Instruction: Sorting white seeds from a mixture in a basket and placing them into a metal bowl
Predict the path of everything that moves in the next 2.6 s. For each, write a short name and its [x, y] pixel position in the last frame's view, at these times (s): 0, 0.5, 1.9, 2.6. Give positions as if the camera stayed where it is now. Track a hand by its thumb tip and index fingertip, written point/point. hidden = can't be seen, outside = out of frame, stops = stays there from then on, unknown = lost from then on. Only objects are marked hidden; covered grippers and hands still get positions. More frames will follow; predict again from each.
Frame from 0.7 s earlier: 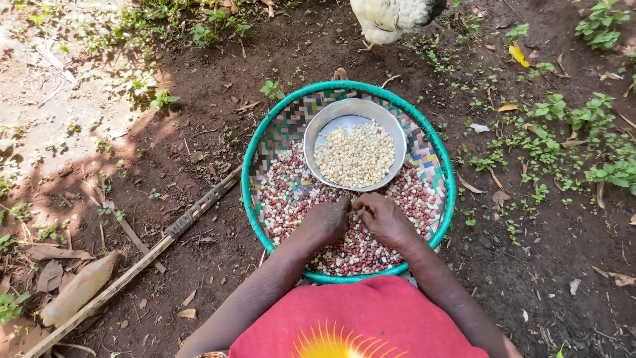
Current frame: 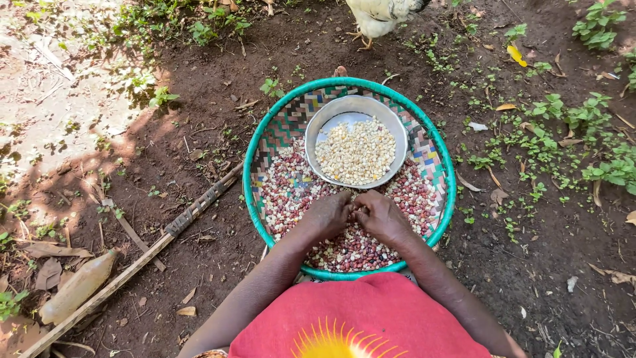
left hand: [348, 211]/[348, 211] [358, 196]/[355, 208] [307, 169]/[362, 188] [302, 165]/[360, 180]
right hand: [356, 209]/[354, 208] [361, 202]/[356, 202] [355, 200]/[338, 199] [346, 224]/[359, 229]

